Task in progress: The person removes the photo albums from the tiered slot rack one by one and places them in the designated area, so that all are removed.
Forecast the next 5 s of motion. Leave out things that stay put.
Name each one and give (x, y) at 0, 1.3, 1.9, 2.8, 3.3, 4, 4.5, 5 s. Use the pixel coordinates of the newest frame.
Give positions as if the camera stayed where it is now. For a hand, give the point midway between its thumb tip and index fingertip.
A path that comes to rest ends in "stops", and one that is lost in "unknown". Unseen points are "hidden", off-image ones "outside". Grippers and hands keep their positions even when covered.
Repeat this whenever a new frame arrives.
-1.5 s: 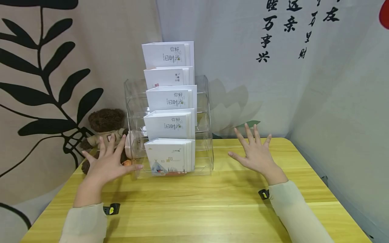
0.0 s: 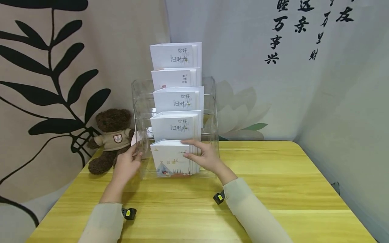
white photo album with colorful illustration: (174, 159) (173, 161) (172, 154) (221, 134) (243, 131) (252, 136) (246, 145) (248, 144)
right hand: (179, 149) (178, 154) (178, 150) (230, 130) (256, 124) (263, 126) (253, 135) (262, 137)

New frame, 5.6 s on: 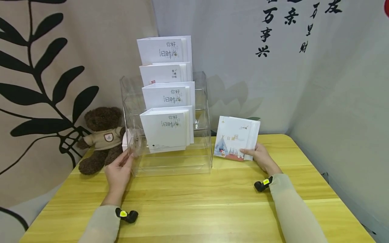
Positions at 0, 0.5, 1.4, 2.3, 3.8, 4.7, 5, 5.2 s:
white photo album with colorful illustration: (236, 139) (234, 146) (231, 148) (229, 150) (229, 155) (225, 151) stops
right hand: (238, 145) (239, 143) (239, 147) (238, 149) (241, 146) (242, 142) (232, 137) (221, 130)

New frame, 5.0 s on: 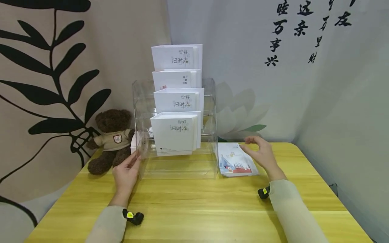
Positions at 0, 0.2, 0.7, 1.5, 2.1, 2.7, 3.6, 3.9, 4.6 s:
right hand: (239, 143) (228, 136) (202, 120) (186, 121) (183, 124) (181, 123) (180, 127) (177, 129) (178, 130)

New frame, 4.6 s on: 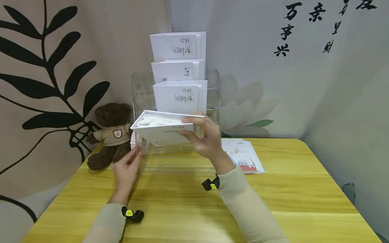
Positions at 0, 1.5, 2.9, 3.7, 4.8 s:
white photo album with Chinese lettering: (168, 131) (241, 123) (275, 135) (281, 142) (290, 139)
right hand: (179, 127) (250, 118) (283, 127) (295, 134) (294, 144)

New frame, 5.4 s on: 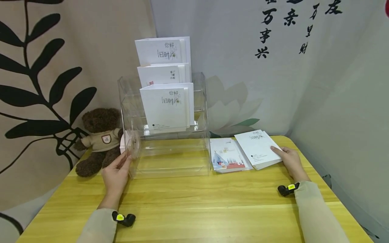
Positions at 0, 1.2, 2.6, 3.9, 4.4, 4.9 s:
white photo album with Chinese lettering: (258, 148) (259, 153) (259, 153) (249, 154) stops
right hand: (270, 149) (270, 153) (267, 151) (262, 141) (217, 113) (180, 94)

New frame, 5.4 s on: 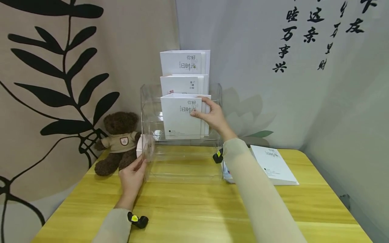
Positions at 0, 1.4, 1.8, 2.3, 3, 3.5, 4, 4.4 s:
white photo album with Chinese lettering: (185, 117) (179, 122) (184, 137) (191, 153) (190, 155) (203, 160) (212, 163) (210, 164)
right hand: (190, 106) (186, 119) (192, 133) (199, 150) (199, 152) (215, 157) (224, 158) (223, 159)

